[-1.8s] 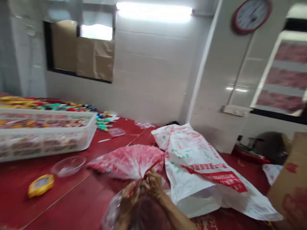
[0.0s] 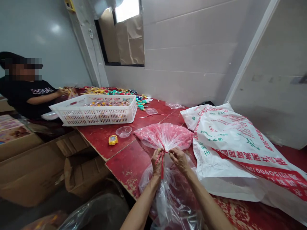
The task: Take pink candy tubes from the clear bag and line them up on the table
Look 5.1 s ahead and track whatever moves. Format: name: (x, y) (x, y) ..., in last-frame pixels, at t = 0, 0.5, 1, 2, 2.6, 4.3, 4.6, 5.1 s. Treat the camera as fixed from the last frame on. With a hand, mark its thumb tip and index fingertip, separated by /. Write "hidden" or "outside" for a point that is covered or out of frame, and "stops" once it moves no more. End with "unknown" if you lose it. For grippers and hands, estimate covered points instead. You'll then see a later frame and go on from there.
clear plastic bag of pink candy tubes: (165, 144) (164, 145) (164, 146) (162, 147) (161, 149) (159, 151) (154, 150) (145, 148)
red tie string: (163, 161) (162, 160) (169, 157) (169, 164) (172, 159) hidden hidden hidden
left hand: (163, 152)/(164, 151) (161, 153)/(164, 153) (163, 153)/(164, 151) (163, 156)/(165, 154) (162, 156)/(164, 155) (167, 158)/(162, 155) unknown
right hand: (171, 153)/(169, 154) (170, 153)/(170, 155) (168, 161)/(169, 164) unknown

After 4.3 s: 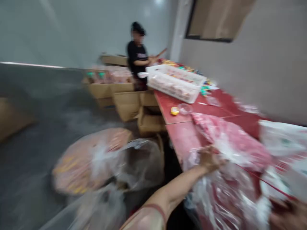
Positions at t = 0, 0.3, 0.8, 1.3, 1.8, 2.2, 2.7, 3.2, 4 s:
clear plastic bag of pink candy tubes: (229, 148) (225, 144) (219, 137) (219, 137) (218, 134) (216, 140) (225, 136) (220, 129) (219, 127)
red tie string: hidden hidden hidden (226, 88) (201, 103) stops

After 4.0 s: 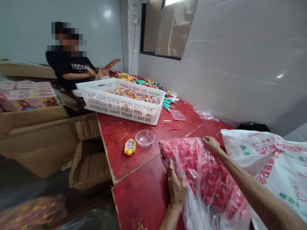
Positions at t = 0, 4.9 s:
clear plastic bag of pink candy tubes: (205, 179) (211, 168)
left hand: (181, 173)/(171, 161) (178, 163)/(180, 170)
right hand: (204, 139)/(204, 144) (217, 116)/(215, 116)

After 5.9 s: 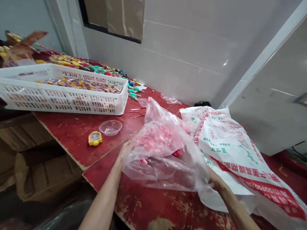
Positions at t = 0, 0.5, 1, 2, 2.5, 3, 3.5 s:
clear plastic bag of pink candy tubes: (161, 148) (163, 152) (162, 154) (159, 147) (159, 146) (160, 151) (168, 156)
left hand: (138, 140)/(137, 143) (149, 161)/(147, 149) (144, 161)/(146, 145) (140, 140)/(146, 136) (149, 150)/(152, 140) (152, 179)/(158, 171) (171, 185)/(167, 174)
right hand: (196, 167)/(195, 170) (184, 201)/(178, 185) (179, 186)/(173, 177) (171, 138)/(171, 135) (168, 136)/(169, 130) (173, 155)/(169, 152) (176, 172)/(173, 179)

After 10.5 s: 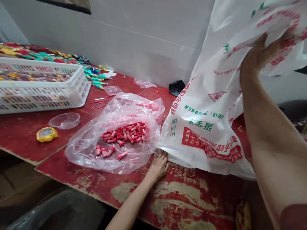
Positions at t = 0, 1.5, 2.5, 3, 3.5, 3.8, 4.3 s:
white printed woven sack: hidden (191, 98) (189, 108) stops
pink candy tube: hidden (123, 155) (121, 157) (128, 163) (154, 176) (159, 178) (158, 178)
small clear plastic caps: hidden hidden hidden (181, 166) (169, 177) (170, 182) (174, 188)
left hand: (168, 163)/(169, 156) (169, 160)/(170, 158) (118, 159)/(121, 159) (129, 165)/(124, 162) (152, 179)/(149, 173) (158, 182)/(155, 176) (157, 183)/(153, 179)

